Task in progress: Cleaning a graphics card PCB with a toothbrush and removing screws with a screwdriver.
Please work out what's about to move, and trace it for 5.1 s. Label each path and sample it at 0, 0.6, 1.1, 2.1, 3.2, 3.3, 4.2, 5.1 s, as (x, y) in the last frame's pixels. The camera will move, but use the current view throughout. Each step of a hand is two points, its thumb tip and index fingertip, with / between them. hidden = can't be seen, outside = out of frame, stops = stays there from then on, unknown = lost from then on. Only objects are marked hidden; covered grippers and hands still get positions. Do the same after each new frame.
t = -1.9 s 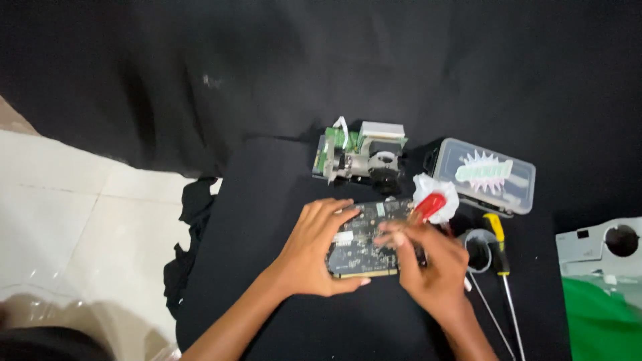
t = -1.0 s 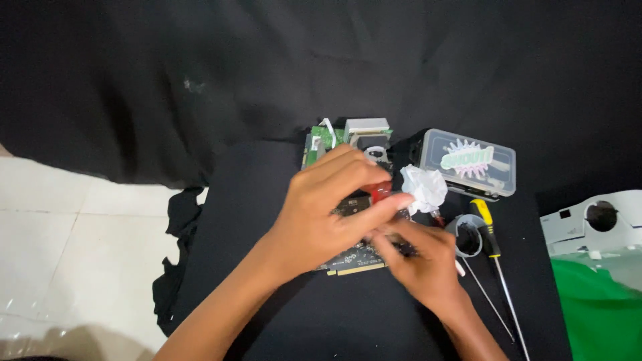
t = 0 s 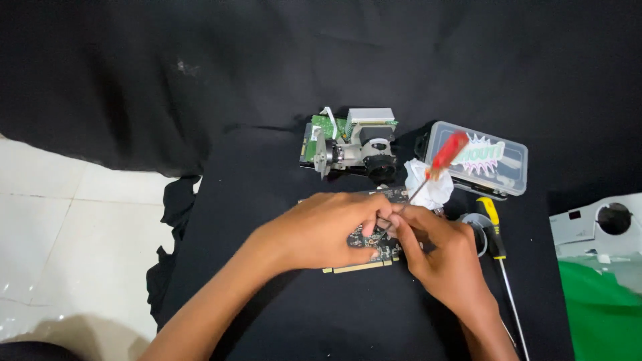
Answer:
red-handled screwdriver: (425, 182) (457, 173) (462, 170) (449, 174) (466, 182) (465, 184) (387, 193) (407, 181)
small silver screw: hidden (384, 234) hidden hidden (272, 197) stops
left hand: (370, 250)/(371, 230) (378, 235)/(362, 246) (295, 206)/(291, 211) (243, 200)/(263, 205) (361, 222)/(364, 200) (366, 226)/(365, 200) (366, 205)/(367, 154) (385, 196)/(407, 185)
right hand: (396, 225)/(392, 215) (412, 211)/(405, 205) (416, 205)/(408, 199) (410, 207)/(407, 204) (411, 200)/(421, 198) (411, 200)/(420, 199) (380, 220)/(370, 207) (387, 214)/(388, 221)

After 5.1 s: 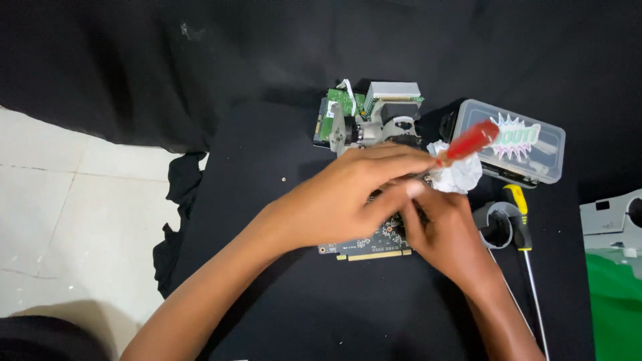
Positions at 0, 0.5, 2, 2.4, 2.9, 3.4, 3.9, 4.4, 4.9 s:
red-handled screwdriver: (435, 165) (423, 161) (426, 164) (460, 148) (481, 147) (529, 142) (509, 141) (512, 141) (497, 179)
left hand: (416, 183)/(439, 170) (413, 179)/(411, 185) (420, 183)/(404, 189) (378, 202)/(383, 189) (382, 199)/(375, 201) (335, 175)/(329, 181) (279, 176)/(284, 179) (277, 177)/(281, 178) (335, 190)/(348, 171)
right hand: (407, 201)/(408, 208) (401, 194)/(399, 195) (392, 198)/(397, 178) (410, 188)/(398, 192) (415, 182)/(401, 177) (437, 174)/(423, 170) (427, 178)/(415, 175) (429, 178)/(417, 172) (413, 191)/(419, 174)

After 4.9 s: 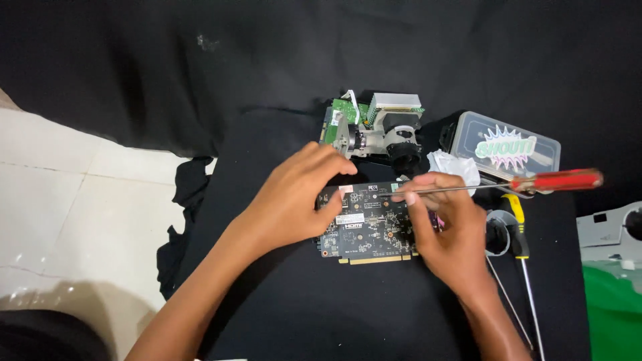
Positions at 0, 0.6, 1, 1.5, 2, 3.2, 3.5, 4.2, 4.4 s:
red-handled screwdriver: (492, 186) (443, 200) (412, 199) (389, 192) (392, 193) (385, 176) (375, 169) (380, 170) (371, 170)
left hand: (337, 194)/(350, 176) (357, 234)/(359, 186) (357, 237)/(360, 184) (360, 204)/(382, 146) (404, 202)/(399, 188) (376, 165)/(400, 154) (387, 180)/(369, 208) (389, 195)/(381, 201) (398, 184)/(348, 193)
right hand: (412, 197)/(418, 180) (375, 203)/(362, 201) (362, 202)/(363, 212) (377, 213)/(382, 223) (382, 217)/(393, 231) (370, 207)/(371, 212) (364, 207)/(366, 217) (363, 205)/(362, 210) (367, 204)/(369, 201)

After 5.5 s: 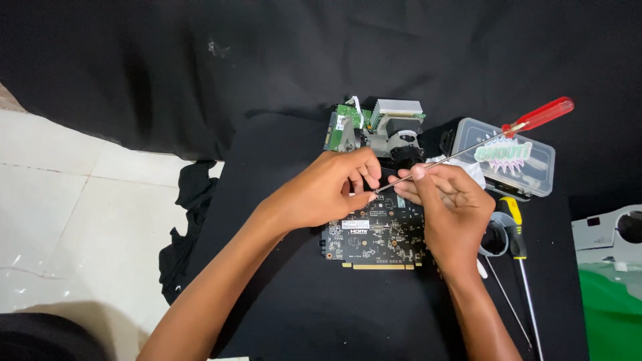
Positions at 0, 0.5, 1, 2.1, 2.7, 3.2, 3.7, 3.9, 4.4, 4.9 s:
red-handled screwdriver: (488, 140) (496, 144) (493, 144) (413, 168) (396, 193) (383, 214) (377, 208) (389, 215) (392, 217) (397, 212)
small silver screw: (376, 192) hidden hidden (293, 166) stops
left hand: (371, 195)/(374, 182) (350, 184)/(355, 183) (287, 168)/(294, 172) (384, 211)/(399, 176) (396, 202)/(402, 203) (383, 221)/(415, 206) (407, 197)/(356, 209) (407, 236)/(405, 204) (404, 232)/(384, 230) (399, 224)/(397, 225)
right hand: (419, 169)/(418, 172) (423, 167)/(422, 168) (421, 169)/(419, 169) (384, 219)/(382, 208) (381, 229)/(378, 229) (378, 245)/(369, 234) (374, 238)/(392, 247) (385, 241)/(363, 228) (377, 235)/(394, 247) (369, 240)/(377, 242)

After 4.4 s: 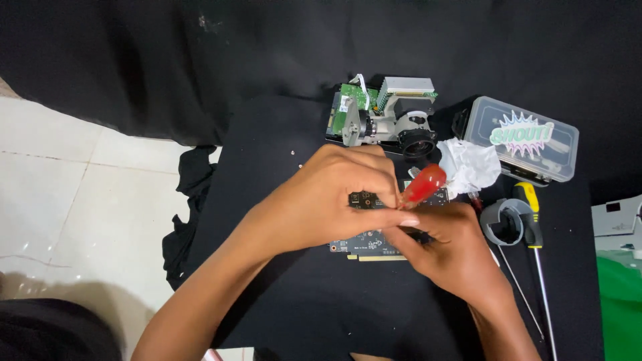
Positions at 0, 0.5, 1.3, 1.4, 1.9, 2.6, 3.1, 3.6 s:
red-handled screwdriver: (401, 208) (407, 202) (529, 136) (534, 135) (550, 139) (559, 142) (555, 146) (564, 148)
small silver screw: hidden hidden (391, 202) (396, 197) (407, 189) hidden hidden hidden
left hand: (415, 227)/(393, 223) (410, 218)/(408, 219) (382, 210)/(386, 190) (387, 205)/(394, 183) (399, 195)/(398, 192) (354, 161)/(355, 174) (290, 161)/(304, 174) (272, 158)/(287, 163)
right hand: (384, 226)/(403, 239) (376, 232)/(384, 234) (450, 159)/(435, 166) (460, 156)/(441, 160) (476, 152)/(454, 158) (473, 152)/(453, 163) (471, 152)/(452, 160) (479, 151)/(458, 158)

